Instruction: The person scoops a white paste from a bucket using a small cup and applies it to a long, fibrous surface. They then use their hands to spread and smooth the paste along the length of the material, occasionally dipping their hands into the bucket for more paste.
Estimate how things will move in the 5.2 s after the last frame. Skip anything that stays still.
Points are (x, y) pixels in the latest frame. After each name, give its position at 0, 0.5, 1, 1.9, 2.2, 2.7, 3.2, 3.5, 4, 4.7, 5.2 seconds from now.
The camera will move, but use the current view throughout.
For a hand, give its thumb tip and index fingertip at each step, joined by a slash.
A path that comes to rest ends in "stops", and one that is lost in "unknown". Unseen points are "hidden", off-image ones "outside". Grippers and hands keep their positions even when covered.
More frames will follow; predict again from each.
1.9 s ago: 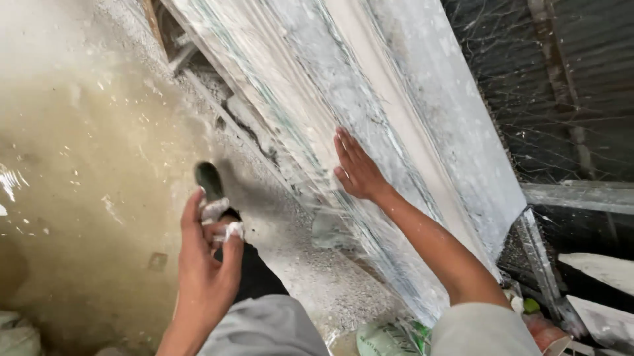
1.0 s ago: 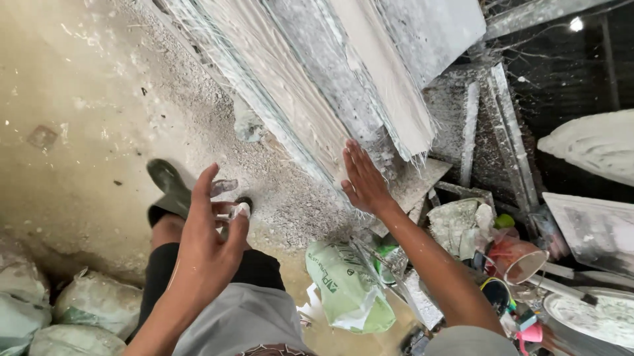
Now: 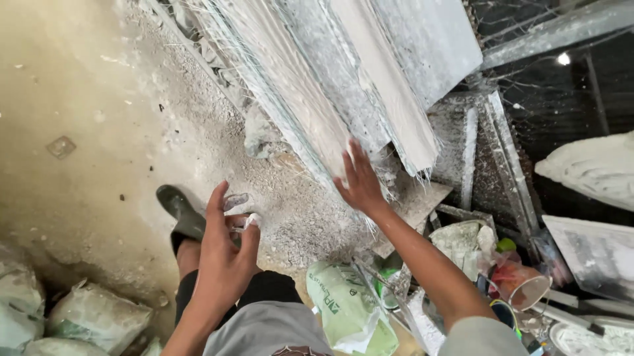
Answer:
left hand: (252, 227)/(222, 185) (202, 246)/(163, 195) outside unknown
right hand: (333, 178)/(344, 151) (271, 82)/(299, 30) outside unknown

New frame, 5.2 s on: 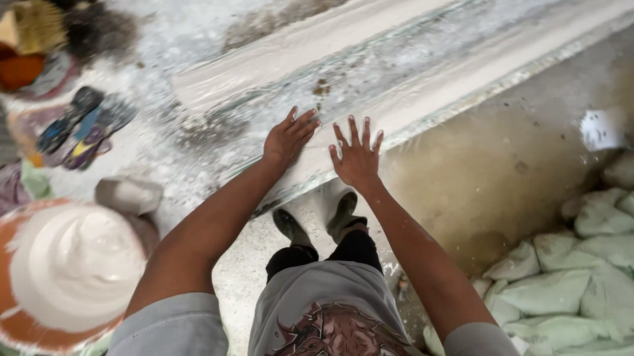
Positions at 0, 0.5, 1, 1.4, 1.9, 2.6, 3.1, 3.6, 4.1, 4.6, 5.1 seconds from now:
left hand: (290, 144)/(315, 130) (391, 105)/(409, 90) (469, 68)/(481, 55) (532, 59)/(545, 37) (562, 44)/(573, 31) (579, 42)/(585, 36) (582, 51)/(593, 41) (586, 50)/(596, 38) (601, 44)/(603, 32) outside outside
right hand: (332, 147)/(337, 123) (410, 113)/(424, 93) (496, 79)/(507, 64) (546, 59)/(567, 40) (577, 54)/(580, 45) (605, 69)/(612, 63) (629, 73)/outside (616, 56)/(623, 41) (629, 43)/(633, 29) outside outside

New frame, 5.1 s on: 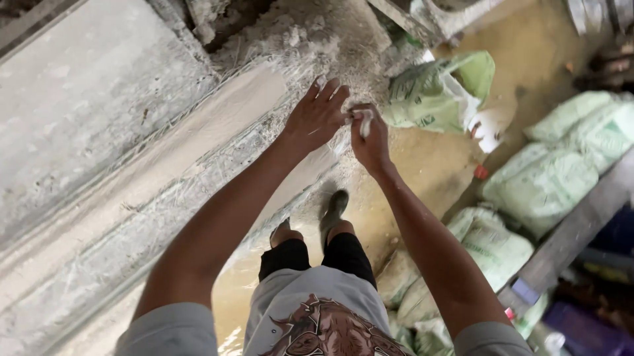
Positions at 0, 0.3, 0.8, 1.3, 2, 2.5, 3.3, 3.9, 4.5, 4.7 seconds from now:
left hand: (343, 118)/(341, 114) (313, 115)/(318, 103) (311, 131)/(296, 113) (346, 103)/(323, 86) (326, 94)/(324, 96) (311, 118)/(306, 119) (288, 129)/(267, 123) (323, 124)/(300, 110) (341, 137)/(336, 123) (337, 134)/(337, 127)
right hand: (357, 114)/(353, 111) (353, 92)/(350, 97) (325, 95)/(326, 80) (325, 61)/(323, 55) (340, 75)/(344, 80) (329, 106)/(309, 84) (319, 100)/(323, 72) (326, 95)/(328, 67) (324, 96)/(330, 63) (322, 92)/(323, 61)

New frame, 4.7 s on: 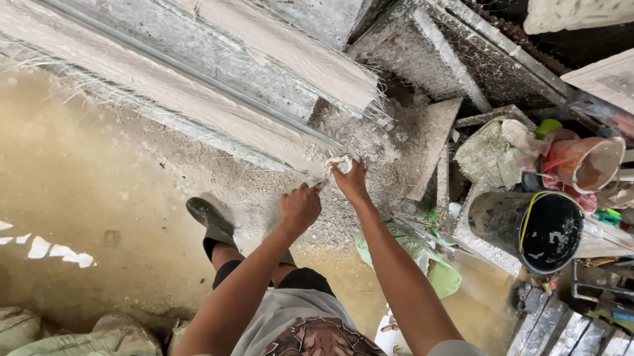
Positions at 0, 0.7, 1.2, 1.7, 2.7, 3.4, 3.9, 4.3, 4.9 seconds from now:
left hand: (312, 196)/(314, 193) (314, 188)/(307, 180) (225, 130)/(214, 123) (90, 55)/(77, 48) outside unknown
right hand: (328, 167)/(348, 156) (312, 171)/(302, 144) (221, 104)/(196, 74) (83, 32)/outside outside unknown

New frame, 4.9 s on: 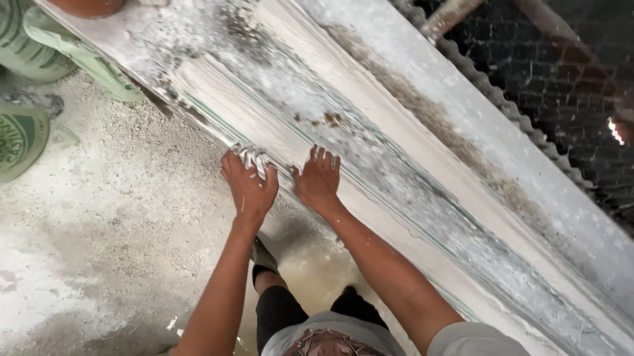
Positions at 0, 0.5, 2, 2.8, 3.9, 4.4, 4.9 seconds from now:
left hand: (270, 166)/(254, 157) (420, 312)/(388, 297) outside outside outside outside outside
right hand: (292, 170)/(316, 148) (420, 287)/(439, 263) outside outside outside outside (229, 272)/(229, 238)

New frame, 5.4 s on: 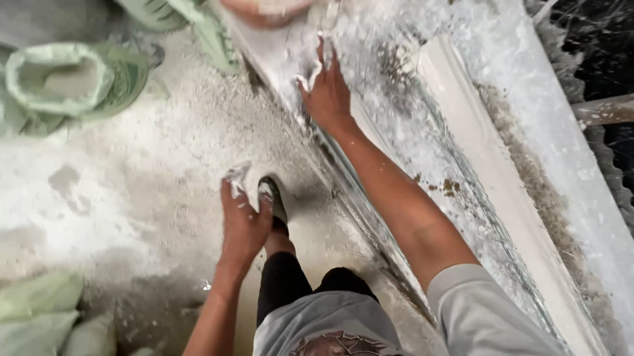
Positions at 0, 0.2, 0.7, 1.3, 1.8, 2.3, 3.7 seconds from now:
left hand: (268, 196)/(248, 182) (243, 114)/(229, 86) (338, 99)/(348, 76) (408, 32)/(418, 31) (409, 31)/(406, 33) (428, 12)/(423, 8) (485, 223)/(500, 241)
right hand: (299, 76)/(327, 60) (330, 44)/(334, 42) (521, 49)/(496, 55) (461, 122)/(457, 122) (435, 67)/(437, 66) (430, 65)/(452, 76) (489, 249)/(508, 270)

